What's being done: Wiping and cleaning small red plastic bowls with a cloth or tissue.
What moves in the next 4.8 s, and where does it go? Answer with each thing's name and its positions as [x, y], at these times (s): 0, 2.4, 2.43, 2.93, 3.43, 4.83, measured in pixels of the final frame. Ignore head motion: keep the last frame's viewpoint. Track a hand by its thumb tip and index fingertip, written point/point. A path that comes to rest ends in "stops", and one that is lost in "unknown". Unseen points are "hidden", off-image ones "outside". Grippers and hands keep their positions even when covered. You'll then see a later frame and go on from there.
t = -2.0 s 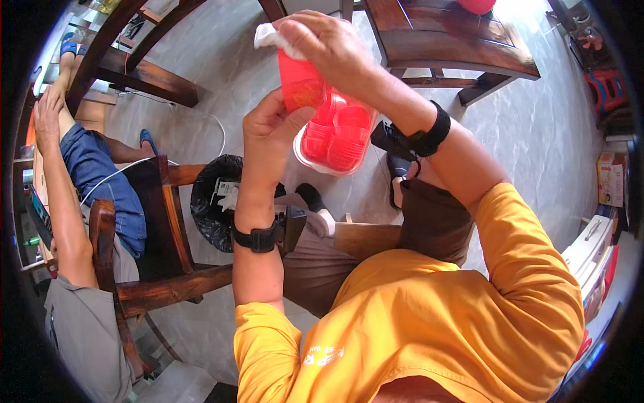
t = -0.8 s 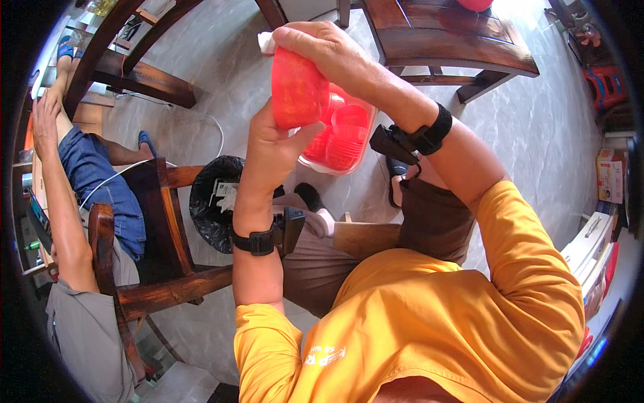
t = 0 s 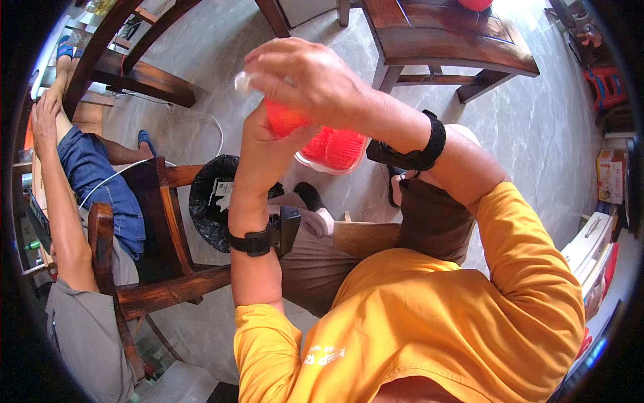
small red plastic bowl: [286, 111] [296, 63] [295, 64] [301, 61] [322, 67] [303, 76]
white tissue: [243, 83] [292, 16] [290, 17] [295, 14] [302, 25] hidden
right hand: [256, 84]/[253, 76] [305, 6]/[292, 31] [305, 7]/[291, 32] [308, 4]/[297, 31] [310, 8]/[316, 36] [286, 32]/[273, 44]

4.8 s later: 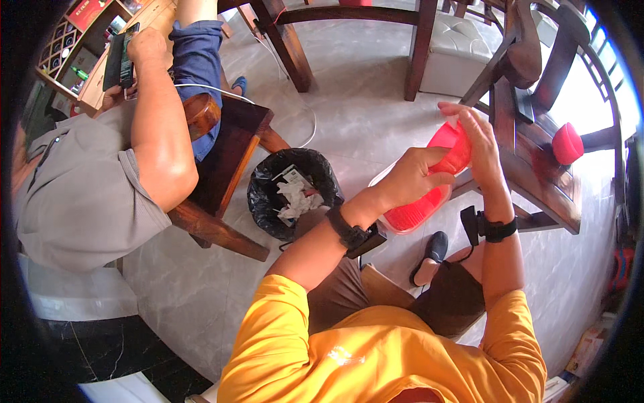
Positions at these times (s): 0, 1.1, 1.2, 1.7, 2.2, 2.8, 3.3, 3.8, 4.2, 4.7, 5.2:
small red plastic bowl: [450, 148] [444, 154] [436, 159] [432, 158] [442, 147] [436, 142] [448, 146] [434, 145] [425, 145] [446, 142] [434, 138]
white tissue: hidden hidden hidden hidden [441, 112] [439, 110] [448, 105] [430, 116] [422, 123] [469, 160] [447, 129]
left hand: [451, 180]/[453, 165] [453, 182]/[455, 164] [452, 179]/[454, 162] [442, 175]/[447, 158] [445, 177]/[452, 158] [442, 171]/[448, 152] [445, 178]/[454, 151] [441, 169]/[447, 150] [438, 165]/[444, 149] [440, 181]/[451, 155] [409, 115]/[440, 127]
right hand: [463, 114]/[445, 112] [450, 119]/[436, 118] [432, 138]/[428, 127] [434, 127]/[428, 116] [456, 113]/[437, 106] [448, 123]/[438, 107] [464, 108]/[442, 108] [437, 129]/[429, 107] [434, 131]/[426, 109] [468, 105]/[449, 109] [456, 134]/[455, 129]

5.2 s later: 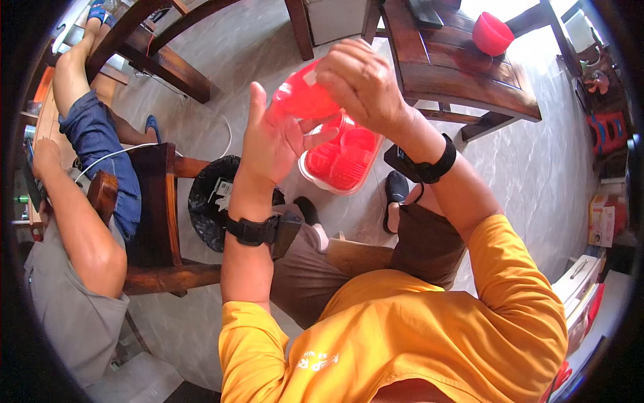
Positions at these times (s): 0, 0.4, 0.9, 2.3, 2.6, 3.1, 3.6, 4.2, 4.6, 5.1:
small red plastic bowl: [306, 94] [296, 82] [317, 90] [324, 85] [317, 92] [318, 94] [317, 91] [315, 89] [314, 91] [310, 92]
white tissue: [311, 78] [347, 28] [329, 68] [304, 88] [320, 99] [313, 110] [309, 114] [310, 98] [316, 106] [304, 115]
left hand: [268, 85]/[315, 77] [286, 93]/[261, 62] [302, 96]/[292, 70] [308, 99]/[294, 65] [309, 103]/[290, 71] [306, 103]/[290, 75] [302, 100]/[290, 73] [298, 97]/[292, 75] [298, 97]/[287, 73] [299, 99]/[283, 72]
right hand: [322, 78]/[323, 72] [360, 27]/[354, 25] [325, 54]/[324, 54] [307, 94]/[305, 74] [329, 107]/[328, 101] [328, 109]/[327, 102] [309, 111]/[310, 105] [312, 100]/[307, 93] [325, 112]/[322, 102] [313, 120]/[317, 121]

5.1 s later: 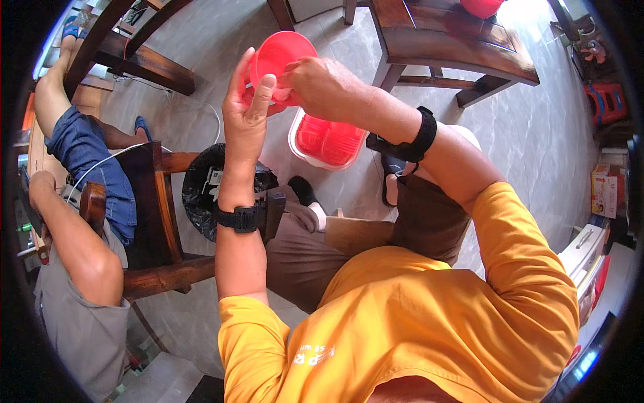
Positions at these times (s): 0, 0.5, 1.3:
small red plastic bowl: [283, 66] [289, 70] [296, 65]
white tissue: [282, 92] [282, 55] [274, 50]
right hand: [292, 96]/[297, 96] [290, 65]/[296, 60] [278, 47]/[270, 48]

